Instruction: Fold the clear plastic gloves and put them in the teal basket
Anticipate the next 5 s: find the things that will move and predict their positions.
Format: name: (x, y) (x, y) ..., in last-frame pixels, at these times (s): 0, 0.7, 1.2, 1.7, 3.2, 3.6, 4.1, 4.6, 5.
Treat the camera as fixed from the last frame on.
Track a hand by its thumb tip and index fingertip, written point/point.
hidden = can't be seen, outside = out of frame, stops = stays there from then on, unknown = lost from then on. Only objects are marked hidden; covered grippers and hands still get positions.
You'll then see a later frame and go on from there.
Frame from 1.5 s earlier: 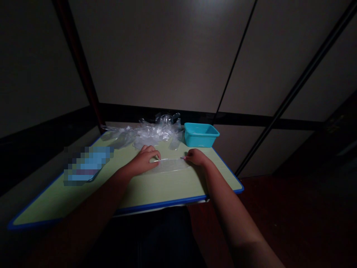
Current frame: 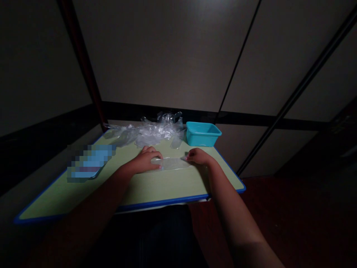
clear plastic glove: (172, 164) (172, 162) (172, 163) (173, 161) (175, 161) (175, 161) (176, 161) (177, 159) (178, 157)
left hand: (160, 167)/(162, 161) (160, 169)/(163, 160) (161, 169)/(164, 160) (166, 166)/(166, 163) (168, 168)/(170, 163) (169, 170)/(172, 165) (171, 170)/(174, 167) stops
right hand: (185, 159)/(188, 161) (187, 158)/(190, 160) (185, 159)/(189, 161) (189, 156)/(191, 159) (190, 151)/(191, 154) (189, 151)/(190, 153) (190, 149)/(192, 152) (191, 148)/(193, 150) (191, 145)/(194, 149)

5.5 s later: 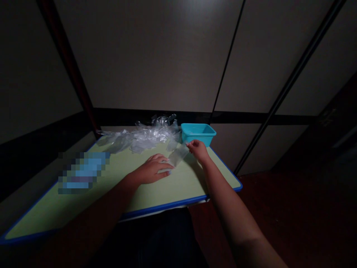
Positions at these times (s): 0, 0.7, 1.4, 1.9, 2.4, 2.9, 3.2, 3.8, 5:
clear plastic glove: (175, 158) (174, 158) (165, 163) (161, 165) (162, 165) (158, 165) (157, 168) (154, 170) (154, 164)
left hand: (169, 173)/(174, 169) (170, 174)/(174, 168) (158, 145)/(166, 151) (165, 154)/(164, 152) (159, 157)/(161, 150) (159, 152)/(158, 153) (157, 161)/(155, 158) (154, 163)/(153, 161) (176, 165)/(165, 156)
right hand: (186, 143)/(190, 147) (180, 142)/(175, 143) (168, 159)/(170, 139) (162, 164)/(162, 145) (165, 169)/(168, 143) (165, 170)/(165, 150) (163, 174)/(163, 154) (161, 177)/(158, 158) (168, 162)/(168, 148)

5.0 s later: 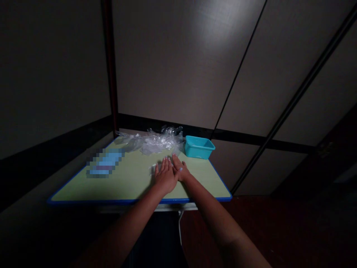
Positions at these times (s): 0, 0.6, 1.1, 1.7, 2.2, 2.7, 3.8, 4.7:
left hand: (178, 169)/(169, 160) (178, 169)/(168, 165) (165, 172)/(152, 166) (181, 166)/(171, 161) (173, 169)/(162, 163) (163, 168)/(156, 158) (149, 166)/(143, 156) (163, 161)/(158, 150)
right hand: (171, 167)/(172, 154) (168, 169)/(167, 161) unknown

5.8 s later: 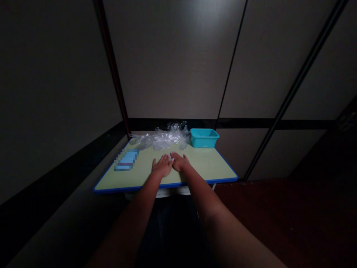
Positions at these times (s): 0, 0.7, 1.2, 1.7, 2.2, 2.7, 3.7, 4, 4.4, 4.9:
left hand: (172, 161)/(170, 156) (172, 161)/(169, 156) (172, 159)/(165, 151) (174, 161)/(167, 149) (176, 163)/(172, 154) (154, 154)/(146, 148) (176, 160)/(171, 155) stops
right hand: (172, 161)/(171, 154) (173, 160)/(174, 152) (175, 157)/(178, 149) unknown

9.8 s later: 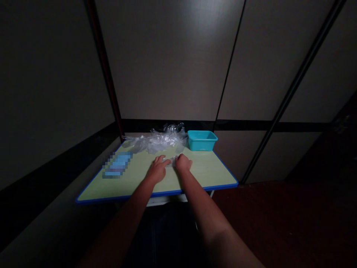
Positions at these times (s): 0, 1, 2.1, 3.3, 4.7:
left hand: (161, 168)/(170, 163) (161, 166)/(168, 160) (157, 162)/(157, 164) (162, 159)/(168, 146) (171, 157)/(172, 153)

